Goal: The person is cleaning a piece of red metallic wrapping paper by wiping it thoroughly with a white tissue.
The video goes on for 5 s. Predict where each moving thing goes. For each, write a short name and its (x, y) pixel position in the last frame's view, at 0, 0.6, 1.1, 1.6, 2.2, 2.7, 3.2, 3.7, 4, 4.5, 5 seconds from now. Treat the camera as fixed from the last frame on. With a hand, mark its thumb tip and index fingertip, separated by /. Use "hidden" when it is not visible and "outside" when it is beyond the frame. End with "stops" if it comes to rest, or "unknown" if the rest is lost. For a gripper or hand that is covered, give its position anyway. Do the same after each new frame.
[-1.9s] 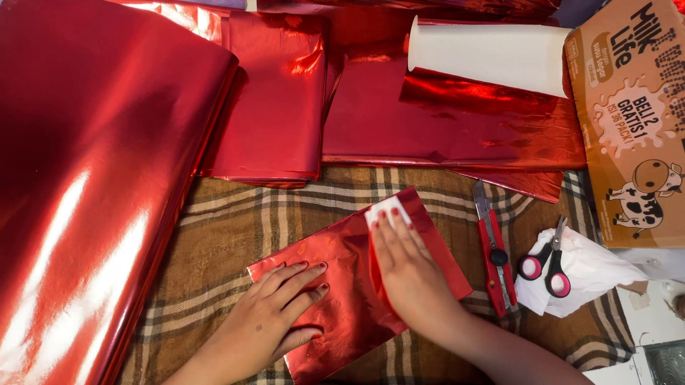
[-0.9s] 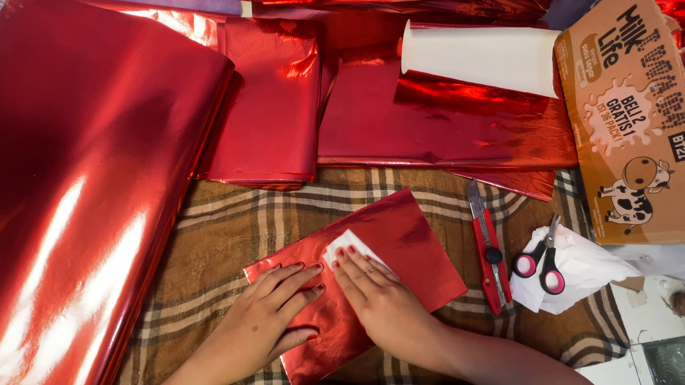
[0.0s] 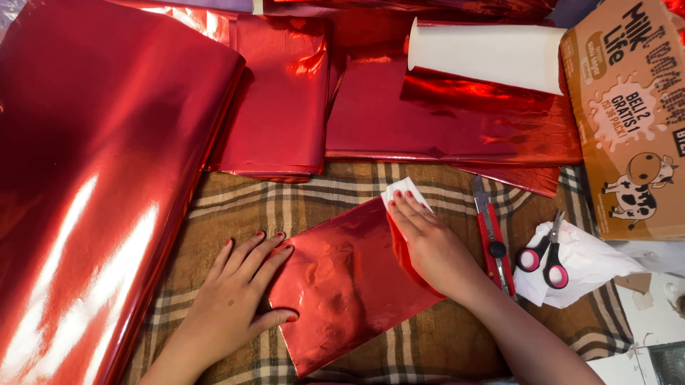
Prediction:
folded white tissue: (406, 200) (345, 276) (392, 216) (382, 219) (357, 245) (353, 252) (391, 266) (373, 214) (358, 273) (404, 223) (407, 219)
right hand: (422, 237)/(392, 203) (349, 345)/(336, 282) (366, 294)/(376, 224) (370, 306)/(366, 232) (359, 334)/(343, 262) (354, 342)/(336, 268) (408, 302)/(376, 273) (376, 276)/(358, 225) (377, 328)/(347, 286) (414, 262)/(393, 222) (418, 255)/(393, 224)

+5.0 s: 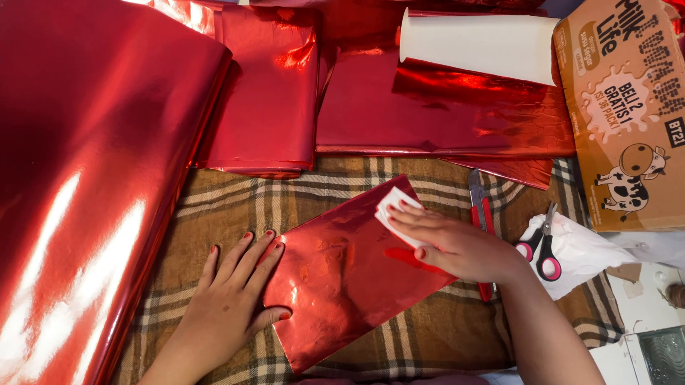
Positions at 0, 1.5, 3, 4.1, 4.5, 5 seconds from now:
folded white tissue: (400, 215) (332, 293) (328, 264) (280, 244) (324, 270) (294, 334)
left hand: (291, 314)/(278, 247) (289, 314)/(278, 249) (339, 337)/(340, 267) (310, 319)/(298, 249) (339, 357)/(340, 278) (268, 369)/(300, 362)
right hand: (412, 251)/(386, 220) (362, 359)/(326, 310) (396, 236)/(380, 207) stops

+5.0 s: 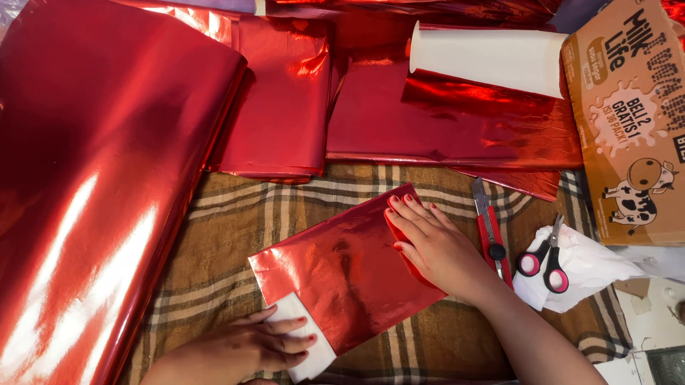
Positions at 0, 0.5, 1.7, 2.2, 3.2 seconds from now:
folded white tissue: (300, 337) (286, 251) (380, 215) (388, 241) (543, 165)
left hand: (273, 371)/(305, 365) (303, 313)/(305, 255) (307, 290)/(294, 232) (307, 291)/(295, 233) (296, 279)/(283, 234)
right hand: (401, 245)/(388, 214) (402, 246)/(389, 213) (389, 274)/(382, 230) (401, 269)/(393, 250) (565, 177)/(551, 166)

